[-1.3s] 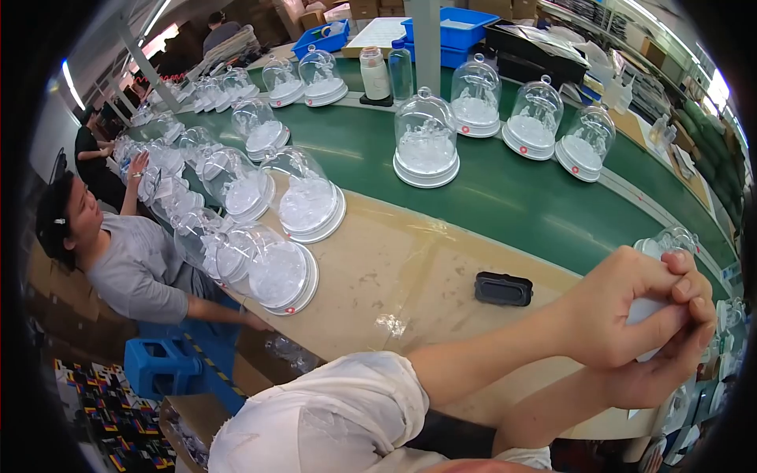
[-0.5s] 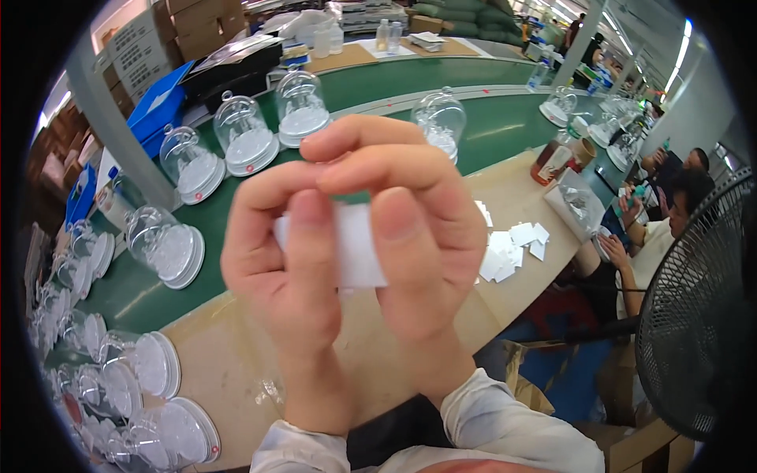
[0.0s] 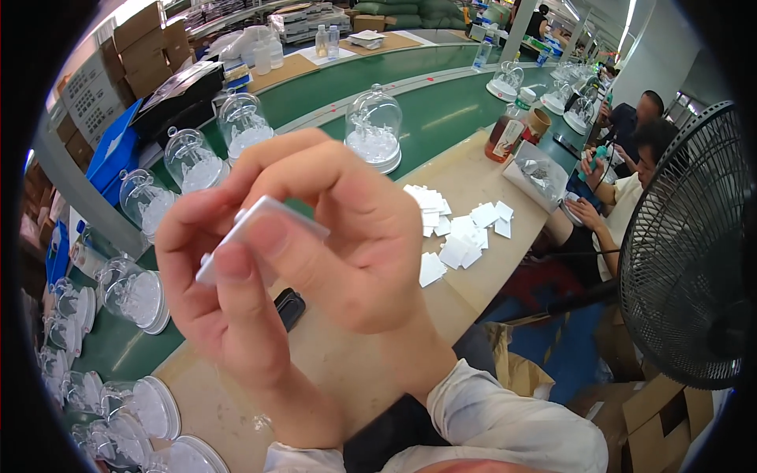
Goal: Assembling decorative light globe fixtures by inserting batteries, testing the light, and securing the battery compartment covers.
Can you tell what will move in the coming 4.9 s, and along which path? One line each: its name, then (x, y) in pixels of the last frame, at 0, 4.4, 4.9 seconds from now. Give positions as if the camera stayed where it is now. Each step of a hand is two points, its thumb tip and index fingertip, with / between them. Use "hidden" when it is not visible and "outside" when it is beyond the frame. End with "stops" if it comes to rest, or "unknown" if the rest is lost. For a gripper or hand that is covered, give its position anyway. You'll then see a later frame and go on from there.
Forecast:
white square battery cover: (263, 239) hidden (361, 175)
left hand: (210, 243)/(204, 209) (358, 209)/(351, 169) (380, 246)/(342, 172)

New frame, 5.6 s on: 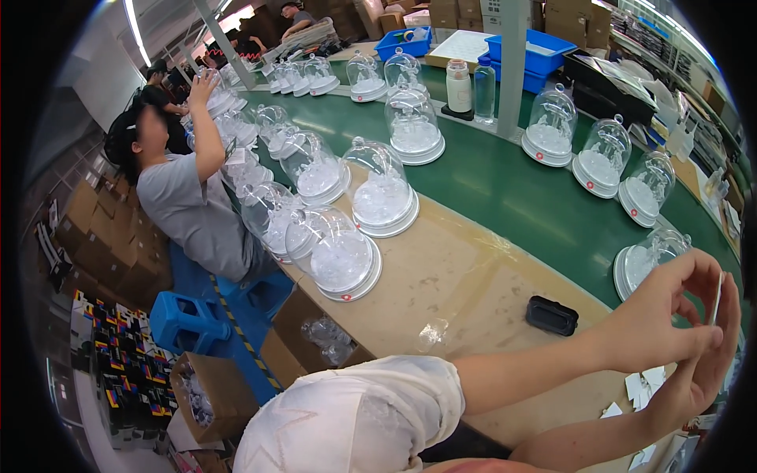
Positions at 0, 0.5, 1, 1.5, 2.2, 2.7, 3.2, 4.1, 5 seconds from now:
white square battery cover: (716, 303) (721, 302) (717, 306) (717, 338) (715, 346) (704, 361) hidden hidden (729, 334)
clear dome light with white base: (648, 263) (648, 263) (648, 263) (648, 263) (648, 263) (648, 263) (648, 263) (623, 243) (693, 220)
left hand: (705, 350)/(718, 285) (700, 360)/(724, 265) (705, 356)/(717, 271) (712, 337)/(716, 316) (710, 344)/(709, 332) (699, 342)/(698, 336) (658, 223)/(657, 205) (618, 242)/(613, 172) (582, 114)/(645, 129)
right hand: (707, 329)/(729, 288) (709, 336)/(725, 295) (711, 346)/(725, 300) unknown

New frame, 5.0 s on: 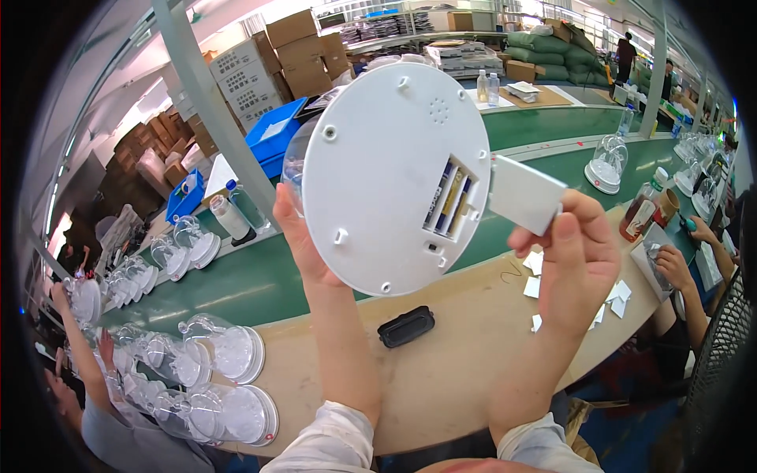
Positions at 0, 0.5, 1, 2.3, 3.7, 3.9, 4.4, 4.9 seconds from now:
white square battery cover: (526, 195) (514, 212) (504, 223) (465, 220) (473, 185) hidden hidden hidden
clear dome light with white base: (388, 180) (387, 169) hidden hidden (404, 161) (390, 185) (411, 219) (412, 226)
left hand: (267, 199)/(318, 154) (281, 192)/(326, 153) unknown
right hand: (570, 214)/(555, 193) (556, 211)/(537, 195) (541, 201)/(519, 199) (511, 226)/(485, 219) (489, 193)/(485, 174) (542, 177)/(538, 164) (491, 215)/(482, 199) (466, 275)/(453, 245)

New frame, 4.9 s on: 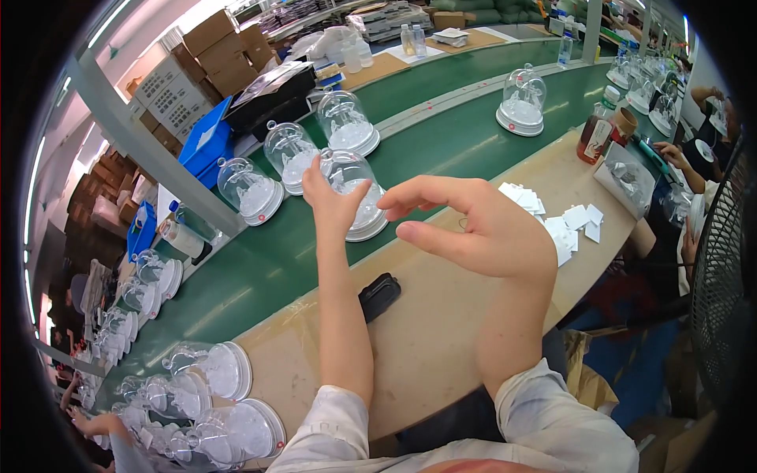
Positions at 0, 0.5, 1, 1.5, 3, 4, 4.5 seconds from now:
clear dome light with white base: (350, 195) (279, 256) stops
left hand: (363, 182)/(313, 158) (443, 199)/(424, 167) (515, 295)/(526, 283) (520, 289)/(530, 276) (521, 278)/(520, 268) (501, 271)/(488, 236) (506, 267)/(509, 254)
right hand: (407, 235)/(384, 206) (437, 324)/(402, 282) (464, 407)/(440, 397) (547, 430)/(547, 452) (538, 411)/(537, 434) unknown

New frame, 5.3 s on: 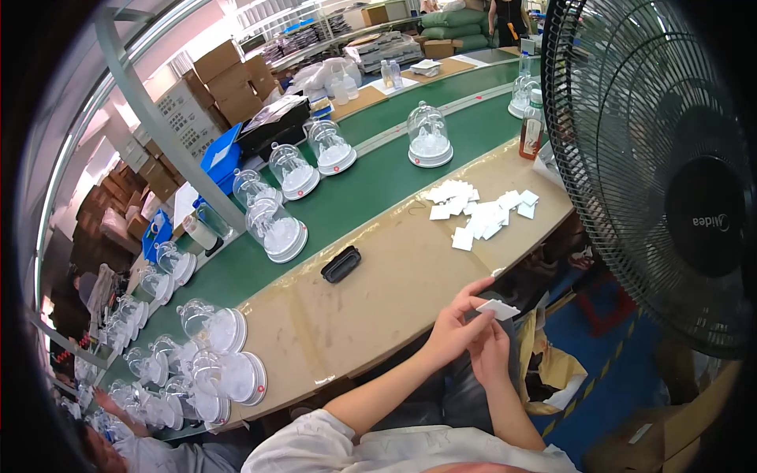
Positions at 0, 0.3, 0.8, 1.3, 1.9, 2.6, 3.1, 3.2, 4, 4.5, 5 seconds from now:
white square battery cover: (498, 310) (494, 304) (511, 319) (517, 317) (515, 325) (486, 367) (484, 411) (468, 416) (437, 409) (435, 413) (421, 424)
clear dome light with white base: (428, 135) (428, 135) (428, 135) (421, 141) (424, 253) (449, 379) (448, 369) (449, 369) (423, 358) (418, 353) (416, 364)
left hand: (488, 310)/(494, 308) (486, 307)/(492, 305) (450, 197)/(437, 166) (432, 138)/(398, 114) (353, 253)/(394, 237) (412, 355)/(445, 343) (407, 349)/(442, 336) (395, 346)/(440, 335) (353, 345)/(399, 321) (350, 349)/(393, 324) (344, 349)/(396, 333)
right hand: (487, 319)/(476, 313) (493, 311)/(481, 302) (511, 319)/(509, 319) (515, 320)/(513, 319) (533, 319)/(528, 315) (505, 358)/(502, 345) (482, 395)/(489, 397) (470, 404)/(477, 403) (452, 403)/(457, 401) (447, 402)/(455, 400) (438, 414)/(445, 414)

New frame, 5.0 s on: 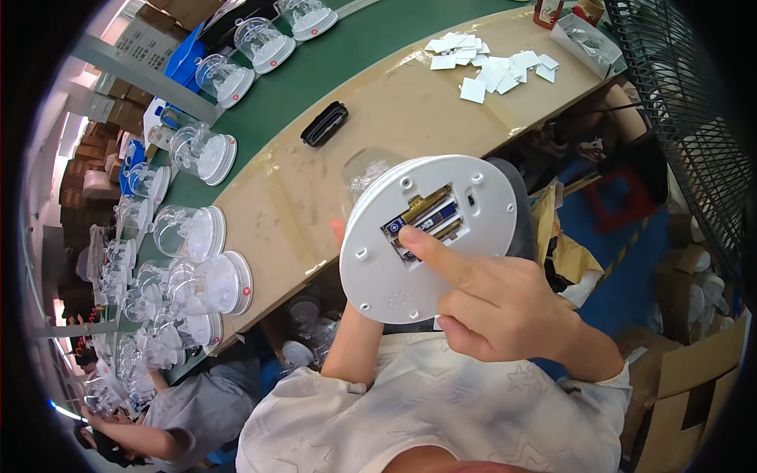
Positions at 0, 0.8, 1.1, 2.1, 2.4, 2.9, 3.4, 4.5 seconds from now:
white square battery cover: (439, 322) (479, 309) (506, 257) (544, 285) (513, 328) (516, 280) (505, 272) (555, 284)
clear dome light with white base: (426, 234) (416, 211) (403, 169) (377, 292) (352, 317) (397, 184) (446, 196) (501, 208)
left hand: (332, 224)/(395, 198) (316, 224)/(362, 182) (353, 191)/(320, 151) (269, 234)/(298, 195) (280, 344)/(263, 218) (406, 233)/(324, 141) (447, 274)/(382, 146) (443, 301)/(432, 173)
right hand: (460, 307)/(471, 307) (491, 295)/(494, 288) (509, 236)/(504, 205) (548, 260)/(497, 215) (517, 323)/(452, 266) (522, 243)/(477, 232) (514, 233)/(489, 262) (549, 233)/(526, 228)

